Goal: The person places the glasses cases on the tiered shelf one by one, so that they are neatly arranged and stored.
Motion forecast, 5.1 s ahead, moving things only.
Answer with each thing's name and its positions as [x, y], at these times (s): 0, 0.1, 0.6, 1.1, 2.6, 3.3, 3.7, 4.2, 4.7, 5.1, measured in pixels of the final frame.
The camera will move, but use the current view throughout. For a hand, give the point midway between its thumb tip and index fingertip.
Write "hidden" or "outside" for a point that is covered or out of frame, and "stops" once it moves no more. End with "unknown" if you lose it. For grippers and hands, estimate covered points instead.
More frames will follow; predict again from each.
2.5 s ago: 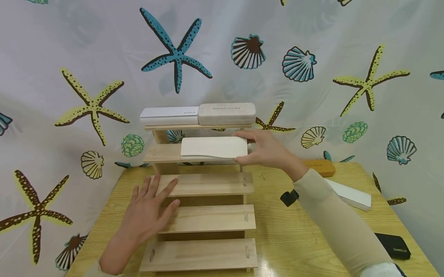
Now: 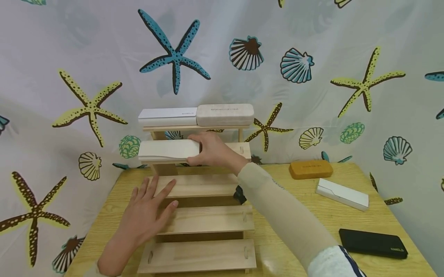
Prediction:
black glasses case: [373, 243] [373, 243] [373, 243] [373, 243] [373, 243] [373, 243] [373, 243] [374, 243] [366, 239] [364, 237]
right hand: [180, 148] [180, 148] [186, 147] [221, 154] [334, 198] [353, 216] [354, 225] [350, 232] [349, 234] [346, 232]

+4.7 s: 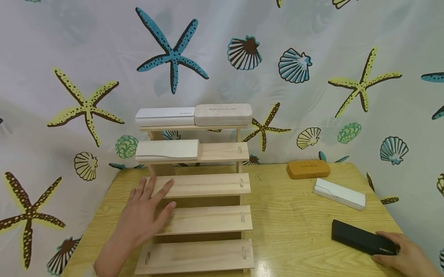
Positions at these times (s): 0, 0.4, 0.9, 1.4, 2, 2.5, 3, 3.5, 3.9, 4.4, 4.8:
black glasses case: [364, 239] [361, 237] [352, 221] [333, 197] [311, 170] [290, 159] [270, 151] [251, 148] [242, 148] [236, 147] [232, 147]
right hand: [346, 234] [343, 231] [337, 214] [320, 194] [302, 170] [281, 159] [263, 152] [248, 147] [240, 148] [234, 146] [230, 146]

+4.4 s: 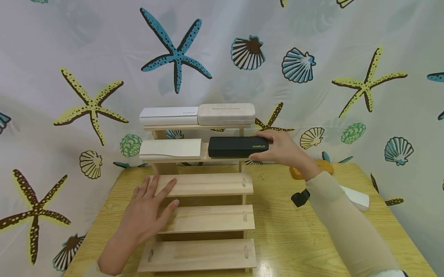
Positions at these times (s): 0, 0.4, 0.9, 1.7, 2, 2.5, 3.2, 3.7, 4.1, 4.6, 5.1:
black glasses case: [239, 147] [234, 147] [230, 148] [227, 148] stops
white glasses case with angular flap: [354, 198] [354, 198] [354, 198] [354, 198] [354, 198] [354, 198] [354, 198] [354, 198] [354, 198] [343, 190] [341, 192]
right hand: [237, 146] [233, 146] [227, 146] [225, 146] [224, 145] [227, 145] [275, 153] [312, 171] [328, 181] [332, 188] [331, 191]

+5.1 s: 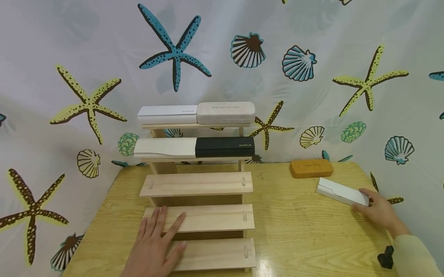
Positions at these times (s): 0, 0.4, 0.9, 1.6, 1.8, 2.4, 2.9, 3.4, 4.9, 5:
white glasses case with angular flap: [343, 193] [343, 193] [342, 194] [332, 181] [328, 178] [307, 176] [285, 178] [258, 180] [181, 184] [177, 184]
right hand: [330, 190] [332, 192] [331, 194] [323, 182] [319, 179] [302, 175] [284, 176] [260, 177] [192, 181] [188, 181]

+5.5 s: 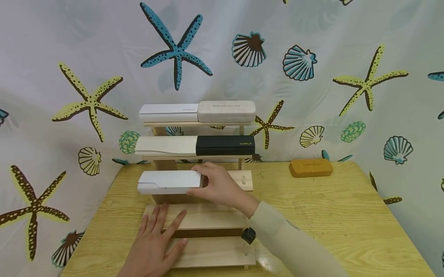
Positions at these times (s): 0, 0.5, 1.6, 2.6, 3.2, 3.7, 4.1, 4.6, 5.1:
right hand: [181, 178] [180, 176] [206, 174] [288, 159] [298, 162] [299, 163] [297, 163] [297, 166] [296, 169]

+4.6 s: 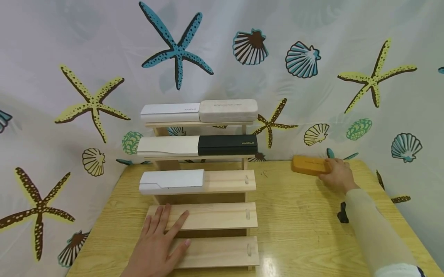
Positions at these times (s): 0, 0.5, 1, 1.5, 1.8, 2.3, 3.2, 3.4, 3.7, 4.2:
orange glasses case: [312, 165] [309, 167] [310, 169] [311, 169] [311, 169] [311, 164] [300, 166] [298, 168] [292, 172] [276, 175]
right hand: [301, 164] [300, 168] [298, 172] [300, 171] [300, 170] [300, 165] [294, 167] [293, 168] [287, 172] [273, 173]

